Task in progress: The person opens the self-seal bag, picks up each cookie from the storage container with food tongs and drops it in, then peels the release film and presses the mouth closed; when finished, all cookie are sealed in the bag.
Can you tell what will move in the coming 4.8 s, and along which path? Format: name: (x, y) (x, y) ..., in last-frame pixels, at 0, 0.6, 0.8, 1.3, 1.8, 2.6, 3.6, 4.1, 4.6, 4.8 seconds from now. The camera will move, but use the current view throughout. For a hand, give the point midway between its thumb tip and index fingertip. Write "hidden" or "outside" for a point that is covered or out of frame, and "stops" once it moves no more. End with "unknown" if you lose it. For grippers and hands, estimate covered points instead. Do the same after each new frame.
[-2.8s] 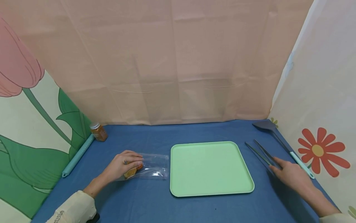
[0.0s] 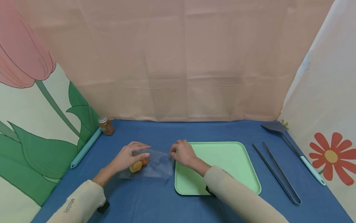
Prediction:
left hand: (147, 151) (163, 152) (163, 152) (162, 150) stops
right hand: (168, 155) (166, 150) (166, 149) (166, 147) (168, 144) (164, 147) stops

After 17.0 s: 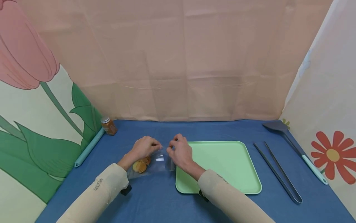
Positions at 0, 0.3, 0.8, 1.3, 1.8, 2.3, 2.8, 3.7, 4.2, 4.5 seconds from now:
thin clear release film strip: hidden hidden hidden hidden hidden (163, 156) (162, 160) (165, 168) (168, 172) (169, 175)
right hand: (166, 148) (168, 147) (168, 148) (166, 149) (164, 150) (161, 155) (162, 161) (166, 175) (171, 180) (173, 184)

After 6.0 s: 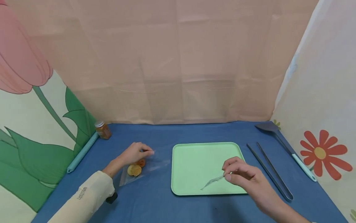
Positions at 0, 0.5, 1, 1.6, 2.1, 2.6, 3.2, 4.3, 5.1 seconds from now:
thin clear release film strip: (213, 180) (258, 178) (262, 177) (258, 170) (257, 172) stops
right hand: (224, 175) (259, 161) (260, 159) (254, 154) (252, 152) (242, 143) (177, 161) (145, 169) (146, 162)

